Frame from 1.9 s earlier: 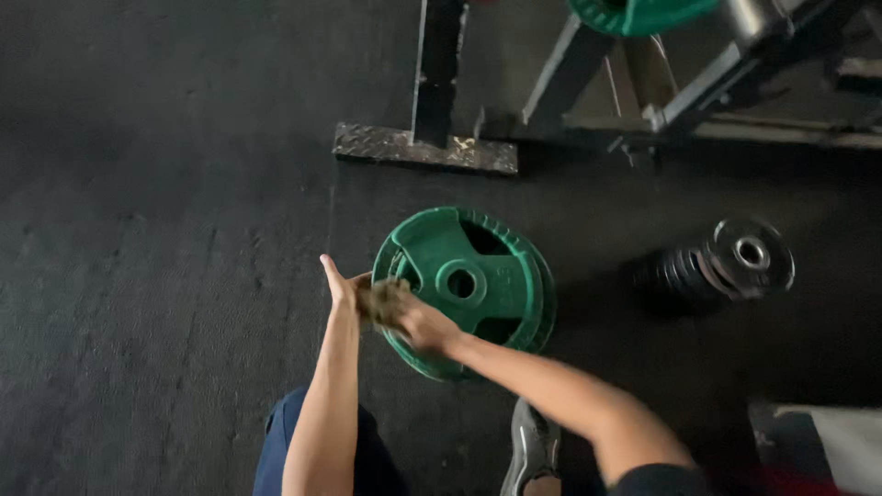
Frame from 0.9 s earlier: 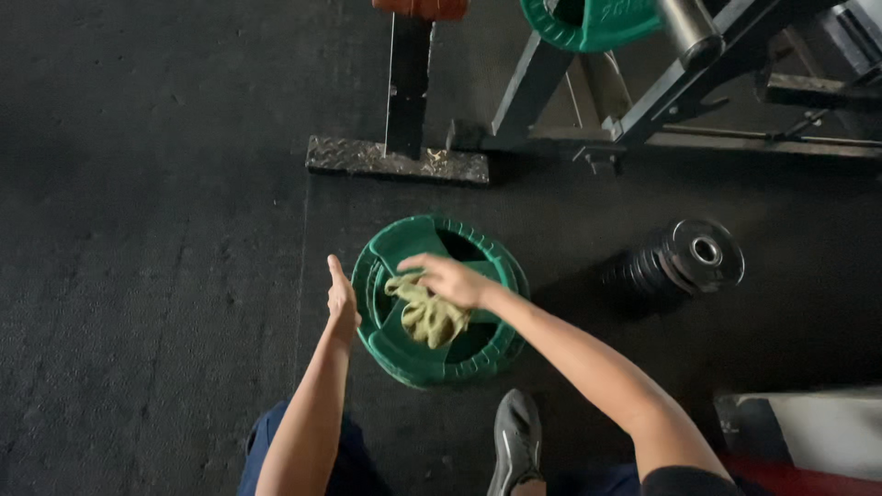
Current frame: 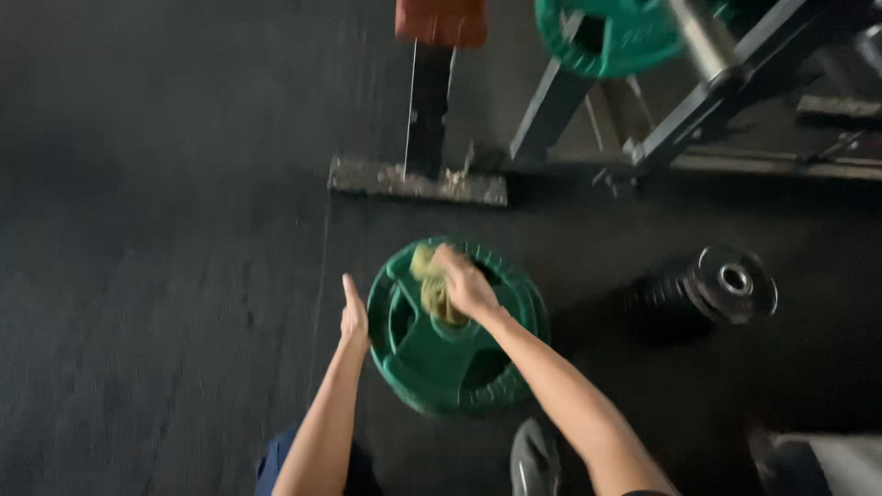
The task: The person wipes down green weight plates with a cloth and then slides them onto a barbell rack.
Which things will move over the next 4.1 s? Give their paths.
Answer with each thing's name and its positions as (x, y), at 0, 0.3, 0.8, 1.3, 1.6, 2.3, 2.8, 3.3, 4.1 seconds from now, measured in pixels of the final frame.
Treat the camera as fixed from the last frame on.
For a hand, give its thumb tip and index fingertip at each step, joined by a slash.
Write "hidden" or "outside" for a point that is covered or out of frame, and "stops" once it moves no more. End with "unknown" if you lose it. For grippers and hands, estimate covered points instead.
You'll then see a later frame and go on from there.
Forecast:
yellow-green cloth: (437, 287) (410, 278) (392, 323) (403, 372) (465, 298) (526, 394) (446, 378) (511, 358) (389, 339)
left hand: (350, 277)/(365, 308) (368, 278)/(378, 297) (347, 278)/(372, 293) (336, 282)/(389, 296) (373, 280)/(381, 303) (366, 285)/(369, 296) (370, 282)/(369, 300) (364, 279)/(361, 292) (350, 277)/(354, 288)
right hand: (434, 286)/(434, 261) (428, 331)/(422, 313) (398, 331)/(403, 336) (433, 397)/(416, 405) (475, 331)/(458, 324) (515, 387)/(518, 385) (460, 393)/(443, 370) (521, 386)/(501, 374) (387, 381)/(369, 357)

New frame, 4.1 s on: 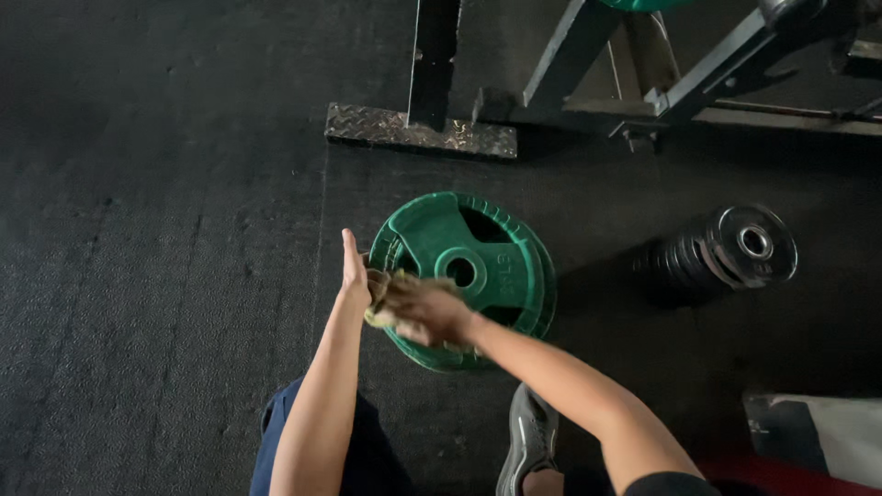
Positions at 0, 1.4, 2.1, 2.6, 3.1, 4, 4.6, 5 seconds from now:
yellow-green cloth: (390, 300) (512, 226) (478, 287) (415, 254) (358, 299) (530, 279) (517, 256) (501, 283)
left hand: (348, 234)/(353, 246) (441, 289)/(421, 278) (414, 271)/(404, 263) (382, 239)/(374, 254) (367, 232)/(358, 267) (403, 255)/(372, 262) (395, 267)/(369, 269) (392, 269)/(369, 269)
right hand: (388, 343)/(368, 319) (522, 255)/(512, 237) (482, 280)/(466, 280) (440, 257)/(423, 250) (388, 312)/(382, 316) (549, 285)/(542, 294) (542, 279)/(537, 270) (499, 305)/(496, 258)

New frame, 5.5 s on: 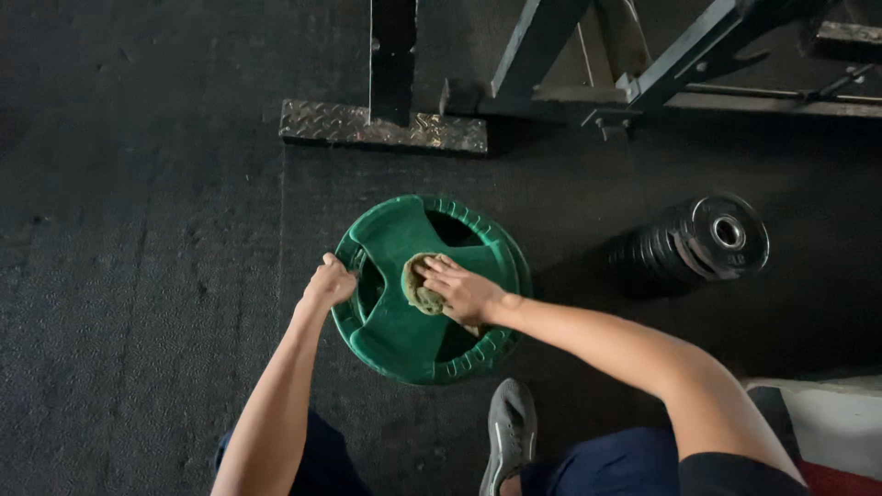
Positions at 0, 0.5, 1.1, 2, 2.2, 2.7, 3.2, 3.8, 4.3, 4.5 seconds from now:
yellow-green cloth: (426, 284) (430, 270) (462, 253) (510, 275) (509, 269) (527, 275) (555, 279) (560, 305) (566, 346) (541, 372)
green weight plate: (427, 284) (426, 287) (430, 284) (430, 285) (431, 286) (455, 282) (499, 261) (480, 321) (465, 356) (449, 367)
left hand: (359, 273)/(336, 274) (365, 268)/(340, 270) (362, 273)/(335, 272) (357, 252)/(348, 276) (356, 261)/(345, 285) (388, 241)/(374, 257) (452, 303)/(416, 277) (395, 362)/(391, 326) (380, 350)/(369, 338) (376, 360)/(353, 333)
right hand: (441, 315)/(422, 288) (437, 267)/(428, 256) (469, 287)/(444, 276) (505, 264)/(521, 262) (507, 264)/(519, 263) (547, 255)/(531, 259) (576, 241)/(544, 251) (580, 301)/(555, 292) (547, 337)/(549, 352) (513, 364)/(518, 370)

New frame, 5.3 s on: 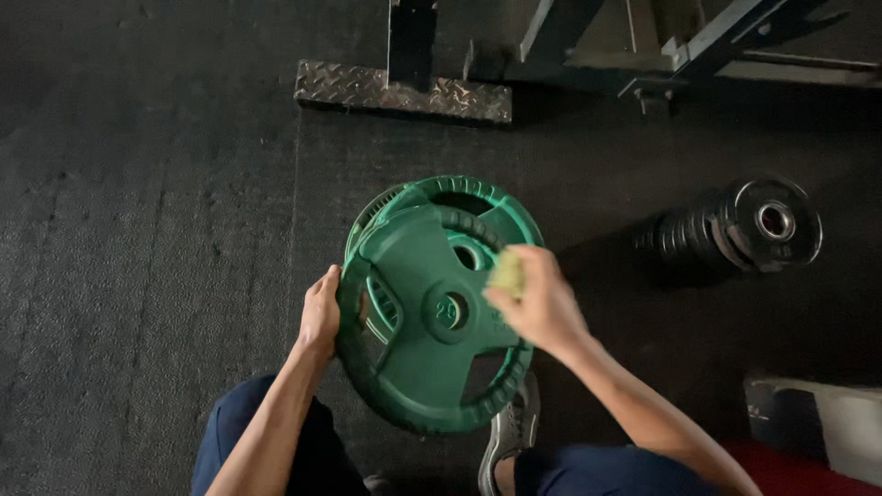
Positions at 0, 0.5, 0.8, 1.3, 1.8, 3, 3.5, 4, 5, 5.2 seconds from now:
yellow-green cloth: (507, 274) (430, 203) (357, 289) (349, 304) (413, 378) (501, 260) (508, 254) (545, 297) (360, 299) (446, 395)
left hand: (343, 277)/(360, 299) (334, 274)/(359, 295) (293, 274)/(371, 281) (282, 270)/(364, 282) (361, 276)/(362, 286) (356, 279)/(359, 292) (353, 281)/(355, 295) (342, 271)/(355, 291) (299, 274)/(353, 269) (312, 273)/(371, 298)
right hand: (489, 299)/(513, 260) (417, 207)/(424, 194) (339, 355)/(334, 337) (355, 396)/(340, 364) (445, 434)/(422, 426) (498, 268)/(493, 245) (496, 260)/(503, 245) (526, 293)/(521, 276) (366, 372)/(344, 341) (460, 437)/(461, 450)

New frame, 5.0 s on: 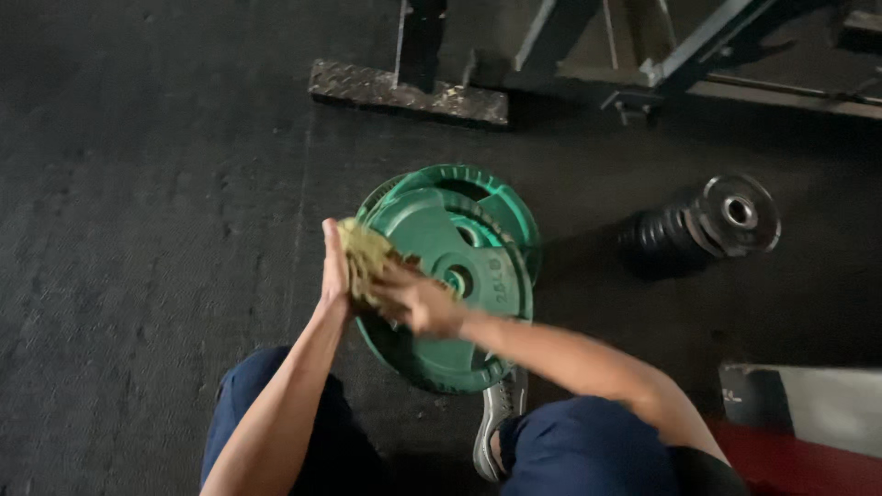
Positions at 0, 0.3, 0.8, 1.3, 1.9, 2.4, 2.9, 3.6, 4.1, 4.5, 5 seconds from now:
yellow-green cloth: (372, 265) (450, 358) (437, 254) (512, 300) (538, 281) (518, 251) (587, 352) (502, 199) (522, 204) stops
green weight plate: (448, 288) (454, 288) (447, 291) (451, 291) (448, 285) (447, 288) (447, 287) (445, 289) (445, 295) (469, 292) (591, 192)
left hand: (324, 229)/(367, 236) (334, 232)/(383, 263) (346, 233)/(379, 270) (351, 233)/(382, 276) (364, 236)/(372, 266) (372, 248)/(368, 268) (372, 249)/(367, 268) (370, 254)/(365, 272) (387, 275)/(375, 276) (404, 279)/(395, 281) (513, 183)/(509, 150)
right hand: (379, 327)/(360, 297) (465, 389)/(465, 400) (449, 302)/(430, 273) (528, 309)/(516, 307) (553, 334)/(572, 329) (518, 269)/(516, 263) (610, 342)/(595, 309) (511, 216)/(504, 190) (520, 302)/(517, 316) (547, 310)/(519, 338) (706, 224)/(679, 221)

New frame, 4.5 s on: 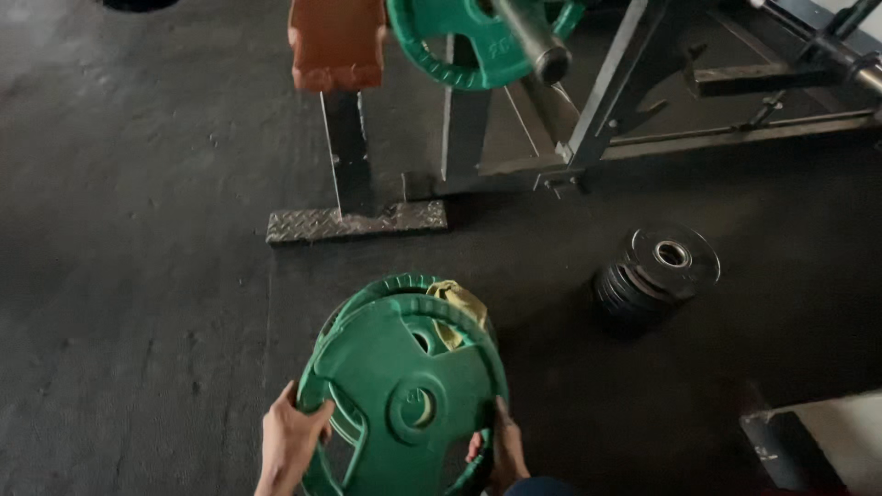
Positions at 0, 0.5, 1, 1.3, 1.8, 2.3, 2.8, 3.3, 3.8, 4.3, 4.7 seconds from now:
green weight plate: (409, 405) (483, 285) (565, 78) (553, 70) (536, 72) (531, 77) (532, 55) (525, 35) (523, 19) outside outside
left hand: (332, 408)/(325, 412) (386, 300)/(381, 272) (454, 87)/(445, 76) (444, 85)/(439, 74) (437, 98)/(430, 86) (440, 105)/(433, 95) (436, 86)/(431, 77) (434, 63)/(422, 49) outside/(411, 16) outside outside
right hand: (501, 404)/(478, 442) (610, 286)/(596, 286) (696, 95)/(661, 109) (685, 77)/(656, 90) (654, 71)/(644, 81) (653, 55)/(641, 61) (650, 33)/(634, 44) (635, 17)/(619, 32) outside outside outside

